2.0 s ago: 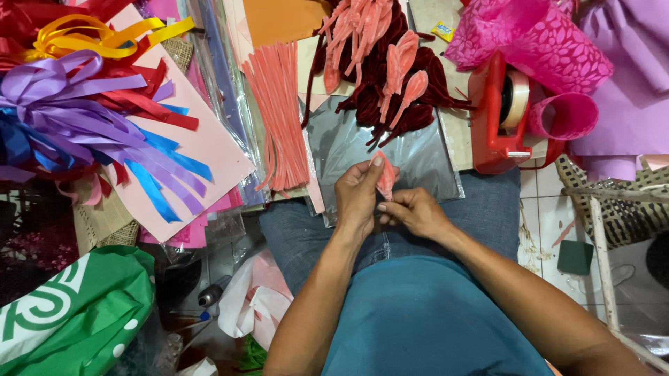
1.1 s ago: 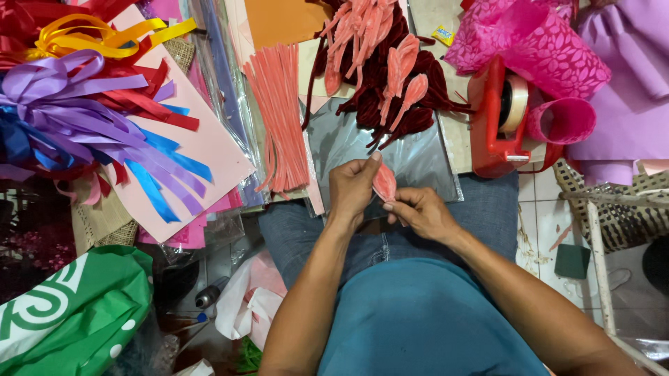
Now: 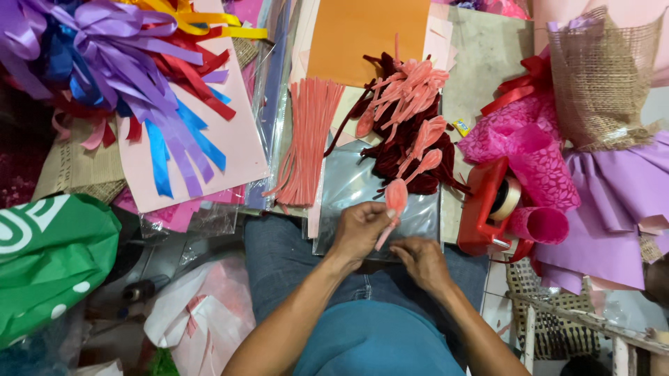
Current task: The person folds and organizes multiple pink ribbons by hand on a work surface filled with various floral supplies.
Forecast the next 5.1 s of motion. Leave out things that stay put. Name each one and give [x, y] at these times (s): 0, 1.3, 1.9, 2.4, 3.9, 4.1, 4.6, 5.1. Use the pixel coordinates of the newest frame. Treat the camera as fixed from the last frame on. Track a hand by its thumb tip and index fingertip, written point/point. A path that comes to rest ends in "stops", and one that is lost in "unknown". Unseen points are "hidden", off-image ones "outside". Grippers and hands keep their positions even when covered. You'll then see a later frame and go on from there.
pink pipe cleaner petal: [395, 197] [425, 141] stops
dark red pipe cleaner: [346, 119] [346, 119] [346, 119] [346, 119] [361, 98] [357, 139] [353, 173] [314, 114]
left hand: [397, 211]/[395, 209] [301, 227]/[303, 224] [332, 151]/[318, 139] [318, 154]/[313, 159] [366, 129]/[360, 126] [359, 152]/[356, 156] [349, 199]/[346, 192] [310, 151]/[306, 140]
right hand: [392, 247]/[390, 244] [401, 238]/[394, 246] [417, 237]/[411, 237] [424, 244]/[418, 244] [419, 250]/[412, 249] stops

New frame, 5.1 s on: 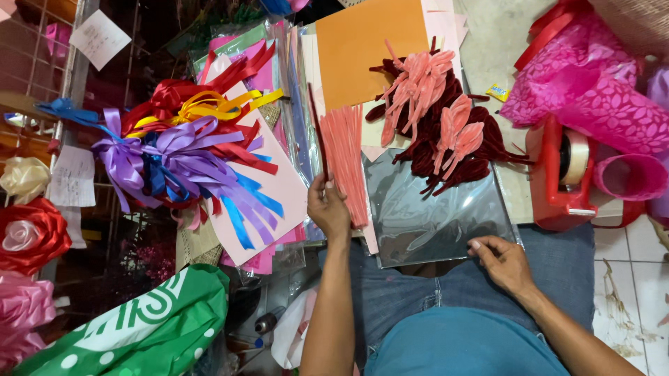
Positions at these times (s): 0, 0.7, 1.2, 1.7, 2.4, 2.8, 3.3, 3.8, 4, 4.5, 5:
pink pipe cleaner petal: [388, 132] [388, 132] [388, 132] [388, 132] [368, 123] [390, 112] [468, 131] stops
dark red pipe cleaner: [322, 151] [273, 168] [267, 171] stops
left hand: [328, 185]/[322, 176] [273, 184]/[260, 176] [370, 181]/[371, 172] [381, 165]/[383, 158] [371, 136]/[368, 137] [393, 126]/[391, 119] [462, 157]/[465, 145] [346, 174]/[335, 166] [341, 184]/[339, 185] [337, 170]/[330, 172] [333, 170]/[328, 174]

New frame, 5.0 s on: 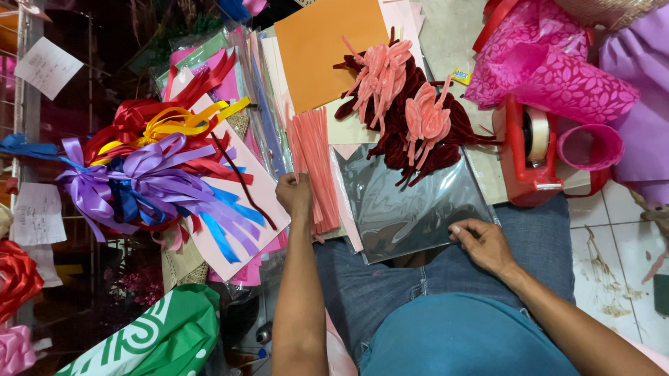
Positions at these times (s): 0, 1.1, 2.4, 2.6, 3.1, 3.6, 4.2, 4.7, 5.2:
small bunch of pink pipe cleaners: hidden hidden [322, 176] [327, 182] [387, 194] [391, 208] [432, 181] [385, 200] [417, 206]
single pink pipe cleaner: hidden hidden hidden hidden hidden hidden [353, 186] [366, 194] [373, 198]
left hand: [307, 174]/[302, 178] [323, 183]/[318, 185] [339, 193]/[344, 194] [342, 198]/[342, 200] [408, 233]/[406, 233] [412, 236]/[407, 240] [368, 232]/[378, 237] [379, 235]/[389, 230] [407, 237]/[406, 233]
right hand: [454, 226]/[448, 227] [456, 227]/[450, 228] [452, 230]/[446, 232] [449, 228]/[444, 232] [402, 231]/[395, 223] [408, 229]/[402, 230] [429, 204]/[424, 201] [405, 223]/[393, 211] [399, 223]/[387, 225]

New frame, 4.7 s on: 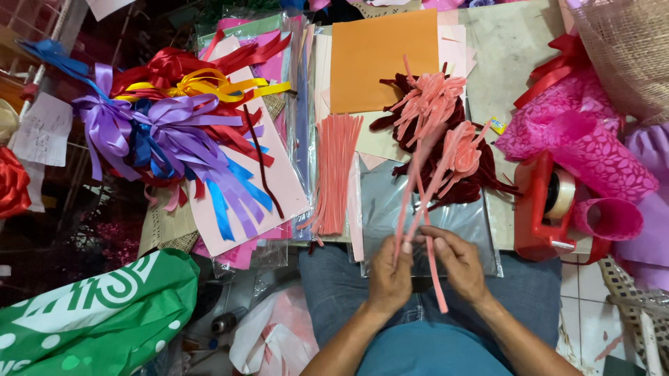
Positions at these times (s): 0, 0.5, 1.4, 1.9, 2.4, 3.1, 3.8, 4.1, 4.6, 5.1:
small bunch of pink pipe cleaners: [420, 214] [448, 229] [463, 216] [449, 211] [432, 212] [393, 203] [364, 212] [362, 221] [369, 236] [374, 238]
single pink pipe cleaner: [406, 204] [404, 210] [328, 172] hidden hidden hidden hidden hidden hidden hidden
left hand: [409, 246]/[418, 245] [430, 256]/[428, 253] [334, 198]/[323, 190] [443, 273]/[447, 271] [441, 261]/[445, 262] [439, 235]/[442, 238] [422, 228]/[418, 231] [430, 236]/[425, 231] [444, 236]/[439, 231] [458, 245]/[454, 240]
right hand: [435, 242]/[421, 228] [428, 240]/[412, 240] [450, 239]/[437, 239] [441, 216]/[426, 214] [423, 220]/[409, 212] [464, 212]/[432, 209] [434, 236]/[429, 232] [437, 240]/[431, 237] [493, 202]/[448, 195] [482, 204]/[437, 199]

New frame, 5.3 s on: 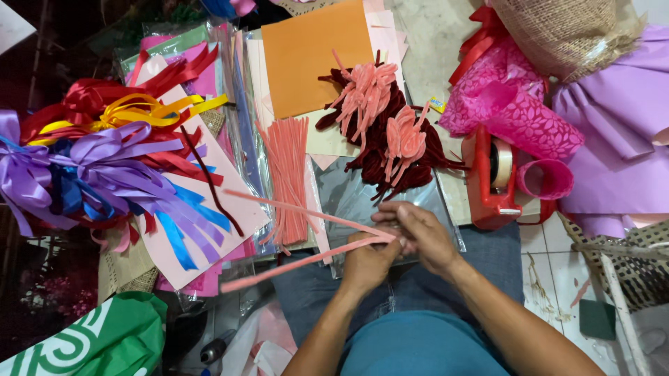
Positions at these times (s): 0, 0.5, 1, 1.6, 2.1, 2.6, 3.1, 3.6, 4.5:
small bunch of pink pipe cleaners: [319, 235] [369, 233] [394, 204] [412, 184] [418, 184] [432, 177] [425, 179] [409, 186] [399, 183]
left hand: [410, 239]/[407, 240] [406, 291]/[408, 290] [406, 288]/[403, 286] [401, 260]/[406, 272] [375, 237]/[381, 232] [370, 232]/[371, 225] [376, 242]/[372, 223] [381, 242]/[380, 229] [376, 245]/[383, 245]
right hand: [403, 206]/[383, 203] [367, 262]/[357, 249] [389, 211]/[379, 214] [404, 187]/[393, 188] [396, 212]/[394, 212] [395, 211]/[396, 205] [388, 215]/[390, 207] [381, 219]/[382, 212] [382, 217]/[377, 213]

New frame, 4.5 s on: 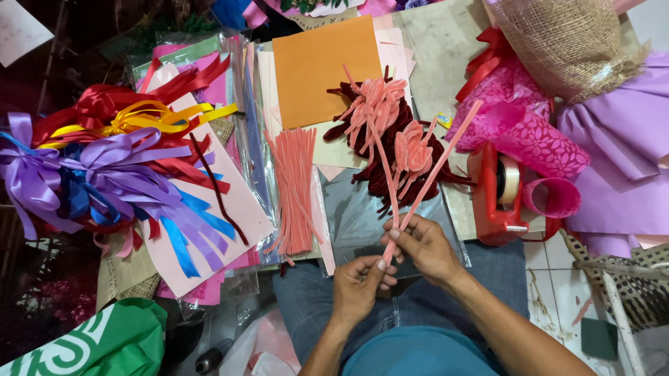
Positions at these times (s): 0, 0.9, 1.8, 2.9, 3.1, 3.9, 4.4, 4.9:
small bunch of pink pipe cleaners: [408, 198] [406, 202] [402, 213] [419, 212] [417, 212] [400, 246] [397, 234] [400, 234]
left hand: [383, 260]/[390, 259] [374, 256]/[379, 253] [393, 239]/[397, 234] [391, 261]/[396, 276] [392, 263]/[394, 249] [395, 253]/[397, 251] [386, 247]/[396, 248] [398, 243]/[405, 244]
right hand: [390, 231]/[385, 227] [377, 248]/[381, 246] [377, 281]/[381, 283] [407, 220]/[407, 225] [401, 226]/[402, 230] [399, 251]/[395, 244] [405, 234]/[397, 233] [399, 223]/[396, 224]

